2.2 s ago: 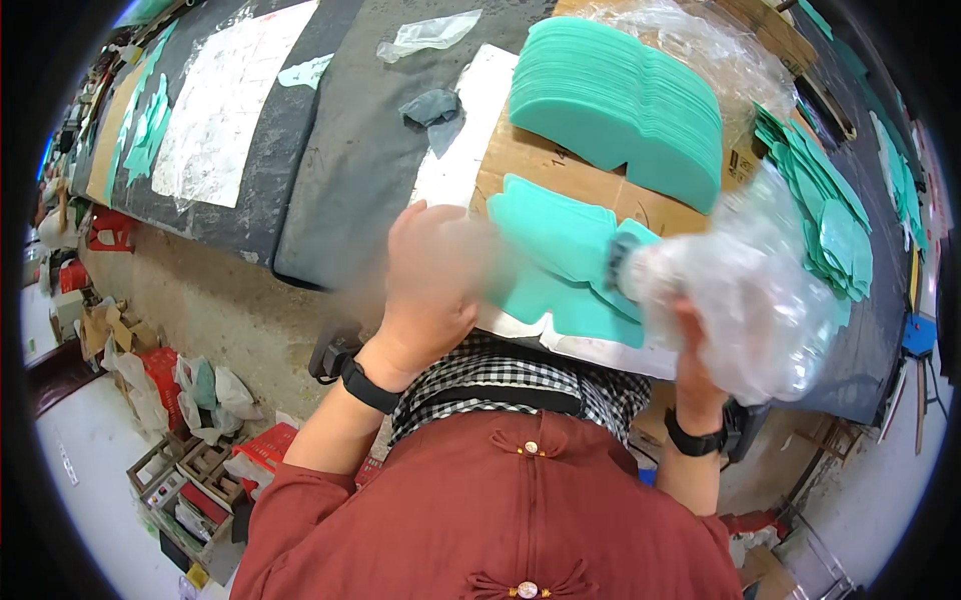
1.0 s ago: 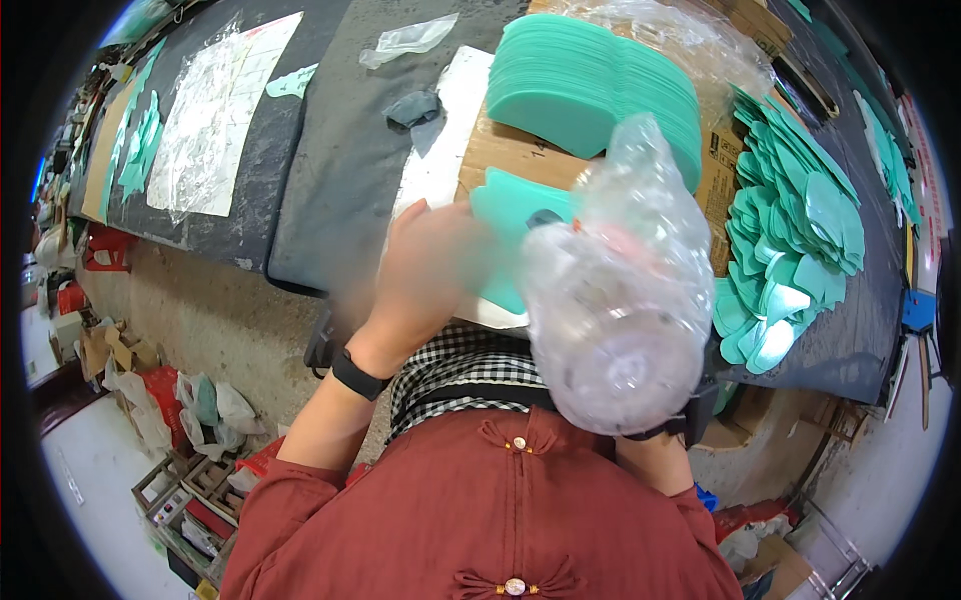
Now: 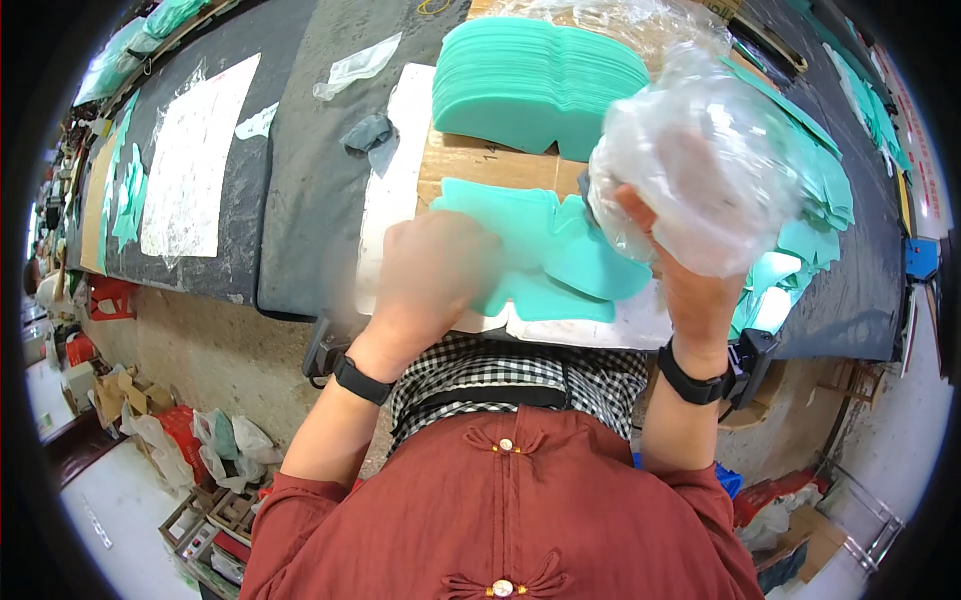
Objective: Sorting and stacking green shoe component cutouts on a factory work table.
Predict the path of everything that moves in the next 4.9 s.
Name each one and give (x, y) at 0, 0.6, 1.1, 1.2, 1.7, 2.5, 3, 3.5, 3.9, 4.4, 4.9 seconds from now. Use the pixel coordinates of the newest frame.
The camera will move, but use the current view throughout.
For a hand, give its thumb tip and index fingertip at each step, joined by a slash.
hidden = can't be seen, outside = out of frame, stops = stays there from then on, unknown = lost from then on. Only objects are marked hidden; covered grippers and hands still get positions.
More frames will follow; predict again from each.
plastic-wrapped applicator bottle: (691, 172) (742, 346) (689, 352) (719, 342) (746, 325) (582, 188) (602, 163) (618, 213) (701, 226) (654, 220) (746, 292)
green wing-shaped shoe cutout: hidden hidden hidden hidden (532, 140) (491, 231) (506, 236) (483, 242) (534, 248) (542, 249) (553, 252)
left hand: (473, 263)/(491, 244) (458, 252)/(473, 238) (460, 233)/(467, 223) (453, 199)/(458, 181) (441, 125)/(424, 93) (469, 232)/(472, 216) (444, 255)/(458, 234) (416, 286)/(434, 252) (499, 278)/(520, 251) (491, 272)/(506, 247) (491, 255)/(504, 234)
right hand: (627, 228)/(638, 191) (700, 326)/(740, 278) (647, 354)/(688, 297) (691, 341)/(738, 290) (787, 345)/(764, 288) (553, 249)/(587, 192) (557, 219)/(577, 157) (561, 239)/(578, 188) (642, 231)/(693, 190) (622, 254)/(674, 203) (701, 287)/(760, 268)

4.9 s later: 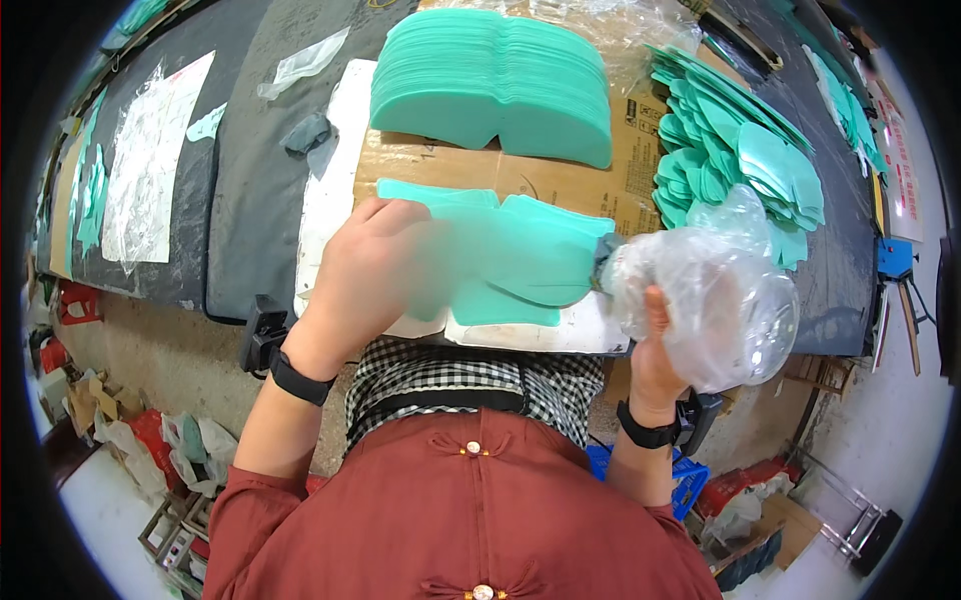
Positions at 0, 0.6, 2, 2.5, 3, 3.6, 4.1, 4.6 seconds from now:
plastic-wrapped applicator bottle: (703, 297) (522, 277) (698, 349) (629, 362) (764, 348) (616, 197) (579, 134) (545, 205)
green wing-shaped shoe cutout: (493, 255) (358, 272) (516, 282) (535, 275) (558, 246) (466, 231) (546, 245) (546, 245)
left hand: (428, 259)/(441, 237) (345, 277)/(346, 247) (441, 246)/(459, 222) (444, 248)/(453, 224) (409, 242)/(417, 234) (400, 259)/(421, 238) (379, 299)/(395, 275) (418, 292)/(438, 267)
right hand: (653, 291)/(719, 271) (469, 292)/(481, 243) (650, 347)/(679, 316) (584, 366)/(618, 315) (785, 376)/(783, 311) (554, 245)/(618, 183) (491, 202)/(535, 134) (486, 254)/(523, 187)

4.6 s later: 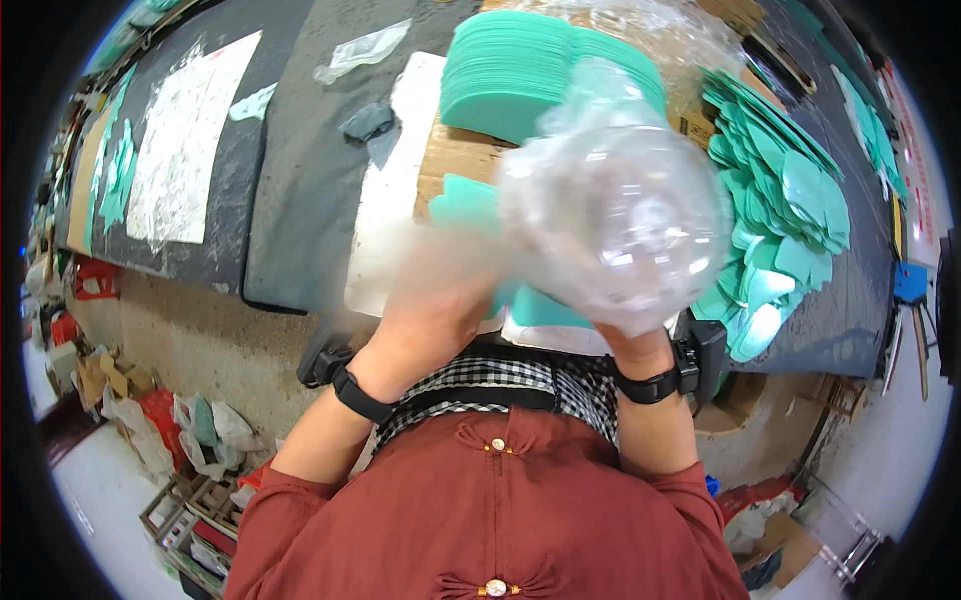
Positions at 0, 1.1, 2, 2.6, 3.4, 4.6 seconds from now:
plastic-wrapped applicator bottle: (613, 213) (759, 250) (472, 144) (702, 178) (722, 179) (759, 264)
green wing-shaped shoe cutout: hidden hidden hidden hidden (540, 130) (541, 240)
left hand: (477, 288)/(501, 264) (467, 285)/(490, 262) (461, 292)/(483, 276) (458, 261)/(479, 242) (482, 121)/(444, 62) (480, 249)/(472, 220)
right hand: (552, 255)/(593, 194) (702, 243)/(740, 218) (476, 211)/(500, 144) (673, 229)/(699, 206) (677, 202)/(716, 181) (682, 290)/(720, 254)

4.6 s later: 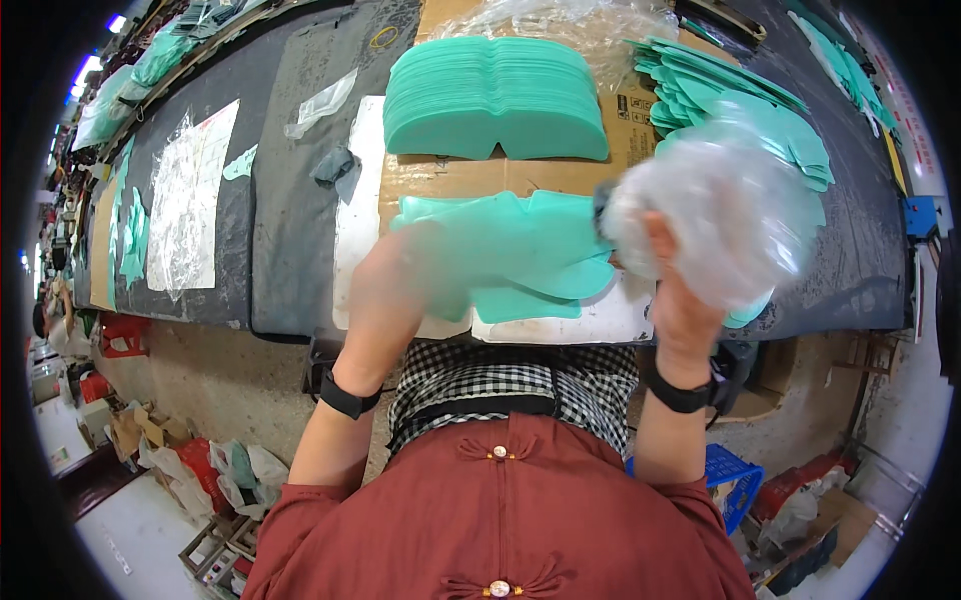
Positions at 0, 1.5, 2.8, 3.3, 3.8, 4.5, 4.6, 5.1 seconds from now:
plastic-wrapped applicator bottle: (709, 213) (664, 250) (716, 222) (737, 234) (647, 201) (705, 162) (657, 155) (690, 208)
green wing-shaped shoe cutout: (503, 243) (487, 250) (460, 236) (511, 239) stops
left hand: (443, 259)/(434, 235) (403, 246)/(414, 224) (422, 253)/(425, 236) (422, 269)/(439, 261) (439, 317)/(457, 278) (439, 305)/(448, 279) (440, 302)/(449, 276) (415, 313)/(420, 287)
right hand: (634, 260)/(659, 213) (605, 249)/(644, 217) (660, 220)/(707, 190) (699, 241)/(757, 203) (576, 233)/(601, 182) (646, 173)/(695, 138) (602, 181)/(655, 141) (630, 210)/(684, 172)

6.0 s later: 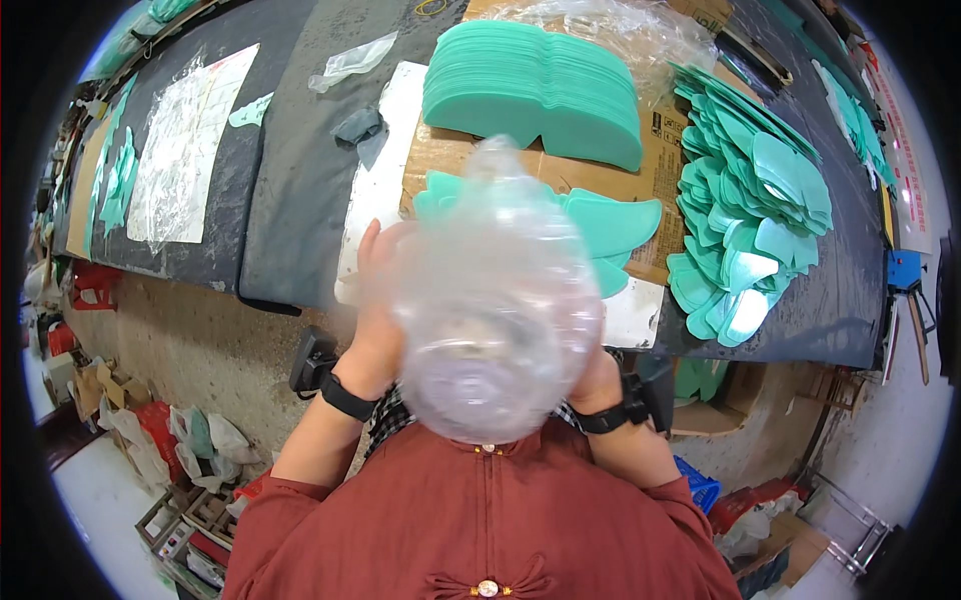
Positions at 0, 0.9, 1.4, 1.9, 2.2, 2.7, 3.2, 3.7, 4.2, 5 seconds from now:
plastic-wrapped applicator bottle: (493, 307) (360, 323) (594, 271) (739, 222) (771, 269) (574, 254) (677, 222) (754, 251) (609, 247) (551, 274)
green wing-shaped shoe cutout: hidden (541, 126) (541, 126) (514, 118) (490, 211) (480, 228) (501, 239) (531, 245) (456, 251) (486, 244)
left hand: (445, 275)/(438, 239) (331, 170)/(339, 154) (434, 140)/(401, 98) (434, 117)/(405, 84) (427, 217)/(425, 207) (442, 234)/(442, 214) (433, 252)/(437, 241) (434, 249)/(437, 243) (395, 201)/(445, 225) (398, 208)/(441, 209)
right hand: (483, 332)/(487, 280) (398, 327)/(392, 287) (558, 306)/(575, 245) (681, 212)/(750, 196) (757, 266)/(784, 238) (523, 281)/(558, 222) (601, 236)/(663, 194) (707, 240)/(748, 218) (542, 262)/(571, 212) (489, 292)/(514, 227)

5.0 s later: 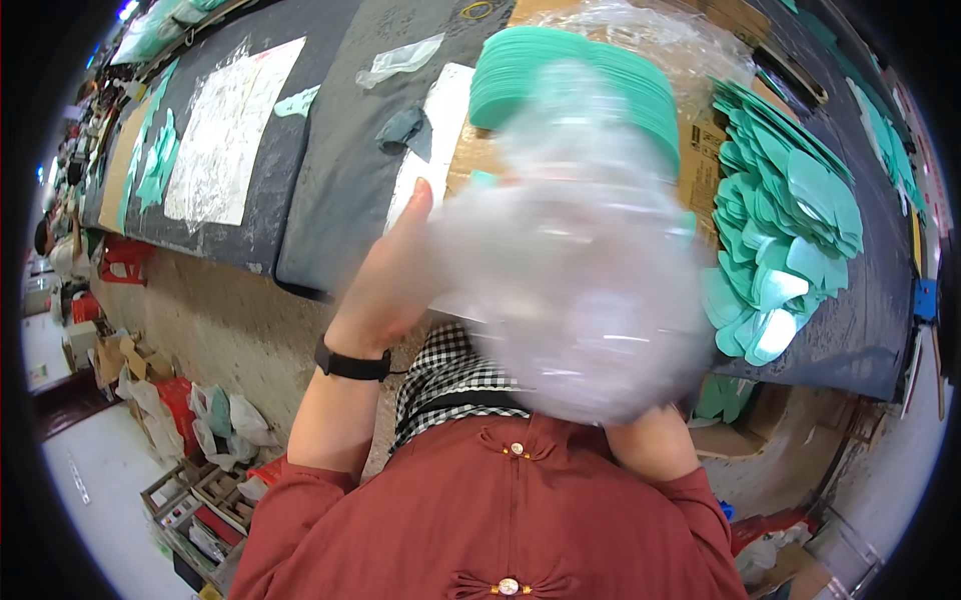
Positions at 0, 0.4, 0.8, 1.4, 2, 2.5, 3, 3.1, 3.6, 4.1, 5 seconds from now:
plastic-wrapped applicator bottle: (578, 277) (638, 141) (550, 148) (650, 204) (613, 147) (808, 267) (684, 235) (627, 255) (616, 238) (621, 237) (451, 202)
green wing-shaped shoe cutout: (516, 247) (530, 244) (548, 270) (524, 249) (556, 252) (615, 193) (561, 225) (532, 227) (497, 242) (518, 252) (614, 255)
left hand: (431, 207)/(473, 210) (396, 184)/(467, 225) (416, 201)/(475, 233) (447, 240)/(469, 231) (460, 274)/(469, 271) (436, 243)/(447, 232) (488, 263)/(513, 239) (496, 268)/(518, 240) (450, 259)/(462, 238) (500, 275)/(518, 246) (444, 288)/(454, 264)
right hand: (517, 293)/(543, 230) (600, 182)/(629, 133) (527, 203)/(539, 164) (580, 251)/(606, 213) (606, 195)/(631, 157) (814, 263)/(828, 243) (627, 258)/(678, 225) (607, 286)/(650, 235) (565, 287)/(582, 242) (554, 282)/(578, 240) (464, 239)/(475, 183)

